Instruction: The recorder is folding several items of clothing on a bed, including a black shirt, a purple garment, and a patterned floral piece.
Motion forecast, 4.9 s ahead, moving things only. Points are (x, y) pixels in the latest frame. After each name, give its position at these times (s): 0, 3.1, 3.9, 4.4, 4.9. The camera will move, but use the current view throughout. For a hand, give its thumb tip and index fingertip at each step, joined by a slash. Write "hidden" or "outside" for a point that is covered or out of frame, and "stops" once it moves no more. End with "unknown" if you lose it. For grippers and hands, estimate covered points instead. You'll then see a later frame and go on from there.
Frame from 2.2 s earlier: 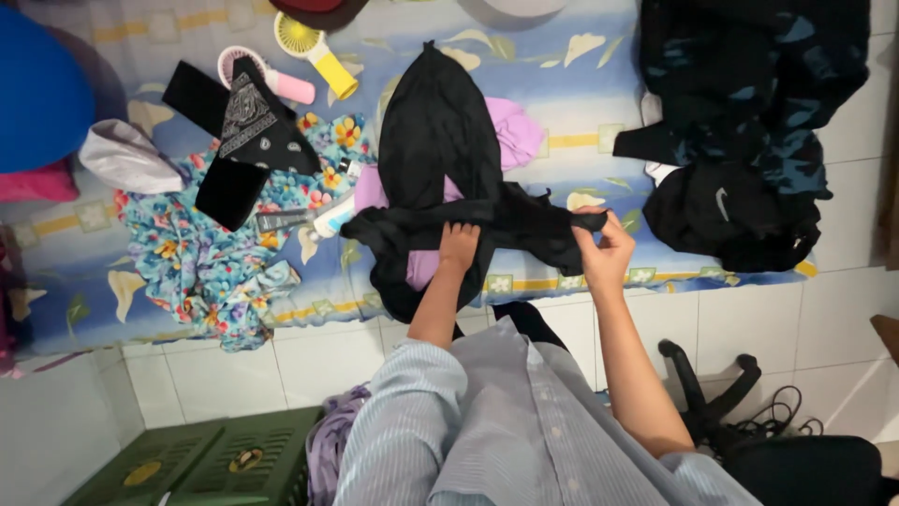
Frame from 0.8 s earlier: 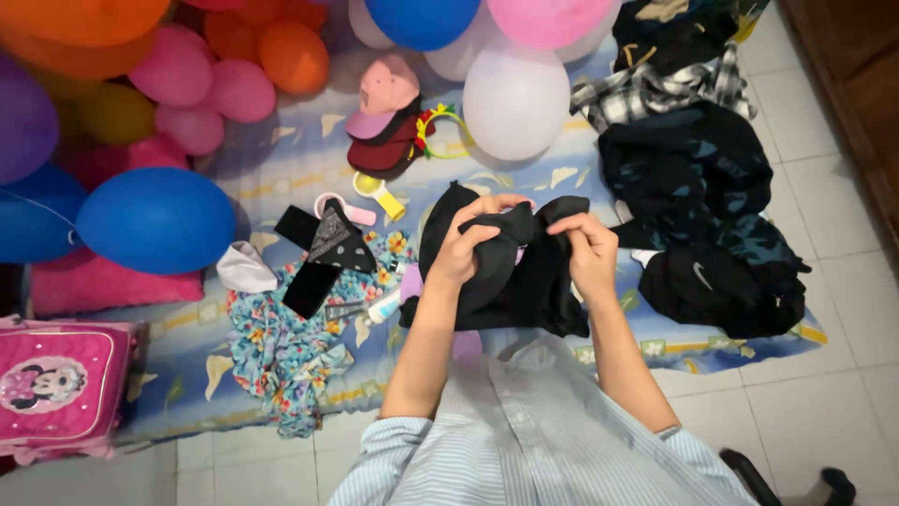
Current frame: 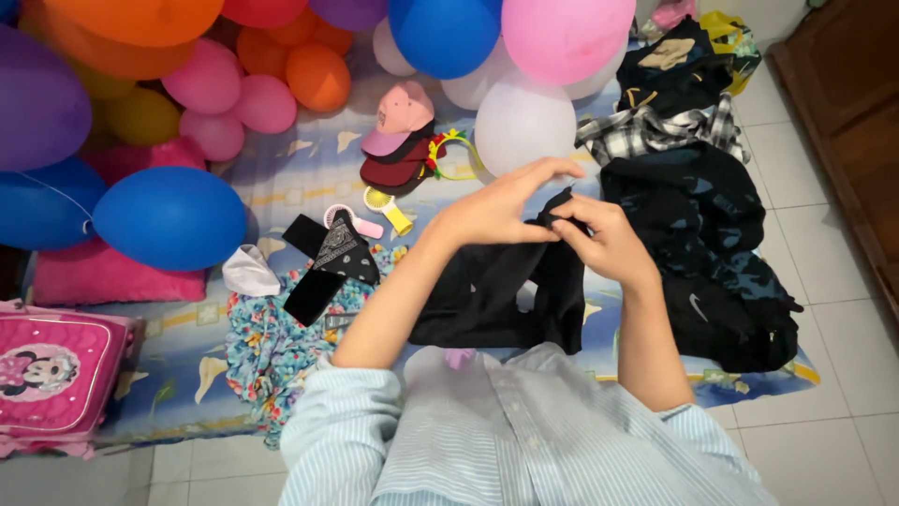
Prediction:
black garment: (499, 288) (378, 214) (470, 168) (461, 211) (427, 196)
left hand: (553, 232)/(575, 168) outside (70, 177)/(65, 166) (81, 166)/(75, 158) (98, 276)/(117, 240)
right hand: (561, 222)/(558, 217) (721, 178)/(718, 161) unknown

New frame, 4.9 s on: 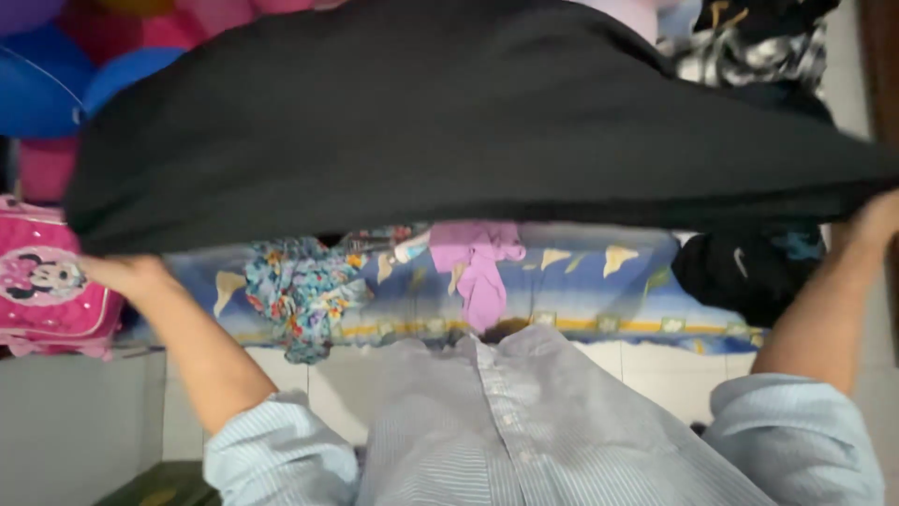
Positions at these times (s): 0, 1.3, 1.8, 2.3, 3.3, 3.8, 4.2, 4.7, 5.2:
black garment: (449, 134) (562, 233) (564, 246) (545, 245) (543, 258) (530, 233) (529, 238) (530, 219) (620, 207)
light purple garment: (478, 260) (478, 260) (478, 260) (478, 260) (478, 260) (434, 247) (443, 240) (483, 227) (483, 227)
left hand: (55, 238)/(68, 189) (514, 281)/(518, 263) (548, 297)/(545, 270) (552, 318)/(541, 296) (492, 317)/(461, 316) (449, 283)/(455, 283) (453, 256)/(434, 255) (441, 276)/(428, 283) (561, 203)/(558, 204)

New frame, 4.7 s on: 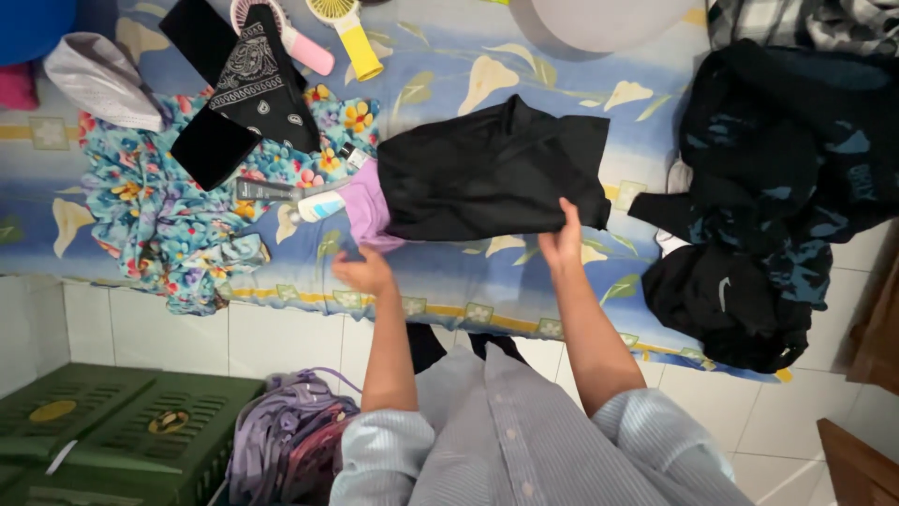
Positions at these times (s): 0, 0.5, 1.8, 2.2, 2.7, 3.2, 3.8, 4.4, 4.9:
black garment: (494, 171) (614, 210) (605, 175) (592, 156) (612, 251) (565, 246) (555, 240) stops
light purple garment: (367, 204) (367, 204) (367, 204) (367, 204) (367, 204) (367, 204) (399, 174) (404, 216) (385, 254)
left hand: (370, 234)/(355, 239) (533, 183)/(530, 179) (533, 200)/(539, 186) (551, 249)/(549, 226) (555, 230)/(537, 223) (494, 255)/(491, 249) (354, 275)/(361, 276) (289, 284)/(330, 293) (343, 237)/(384, 236)
right hand: (560, 200)/(551, 194) (668, 229)/(661, 199) (617, 215)/(605, 214) (594, 208)/(587, 209) (617, 284)/(633, 230) (594, 288)/(596, 281) (399, 211)/(410, 170) (394, 254)/(407, 260) (416, 302)/(403, 313)

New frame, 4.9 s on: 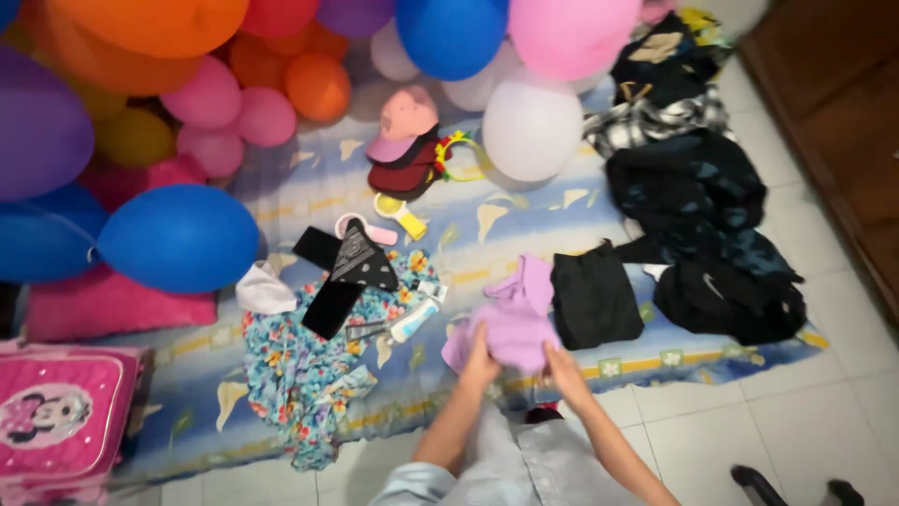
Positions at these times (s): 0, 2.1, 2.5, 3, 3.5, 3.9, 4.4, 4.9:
light purple garment: (511, 323) (558, 76) (723, 100) (693, 112) (723, 98) (748, 117) (737, 109) (649, 172)
left hand: (484, 310)/(507, 308) outside (571, 273)/(582, 259) (573, 139)/(578, 125) (618, 103)/(605, 99) (630, 109)/(636, 96) outside (650, 26)/outside
right hand: (547, 341)/(540, 362) (743, 50)/(749, 44) (755, 4)/(722, 13) outside outside (797, 31)/(729, 30) (802, 148)/(762, 124) (695, 103)/(677, 69)

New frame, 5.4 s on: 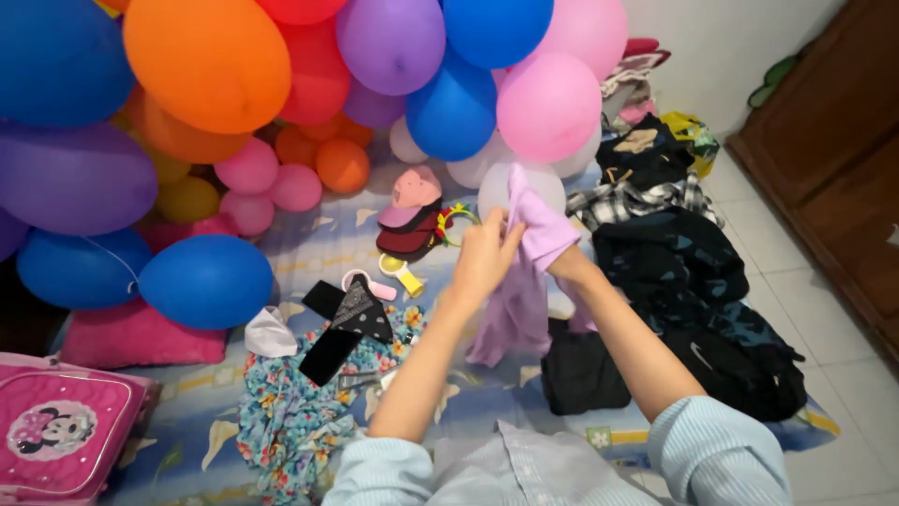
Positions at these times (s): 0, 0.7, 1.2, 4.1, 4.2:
light purple garment: (523, 267) (551, 279) (542, 240) (579, 176) (563, 193)
left hand: (523, 225)/(503, 216) (494, 184)/(491, 193) (397, 102)/(414, 104) (392, 146)/(388, 128) (425, 124)/(418, 120)
right hand: (517, 226)/(511, 208) (517, 188)/(511, 183) (614, 185)/(603, 180) unknown

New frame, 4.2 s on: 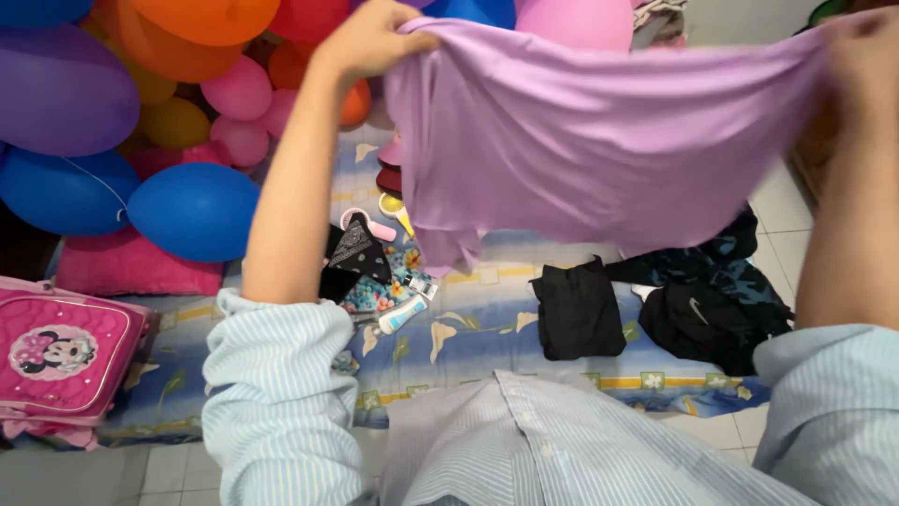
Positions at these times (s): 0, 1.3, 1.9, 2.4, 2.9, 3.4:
light purple garment: (583, 141) (547, 121) (564, 121) (596, 197) (546, 167) (478, 183)
left hand: (436, 52)/(428, 47) (485, 47)/outside unknown
right hand: (838, 33)/(855, 20) (670, 7)/(667, 11) (656, 2)/(643, 16) (650, 46)/(640, 64) (613, 109)/(631, 58) (519, 149)/(515, 117)

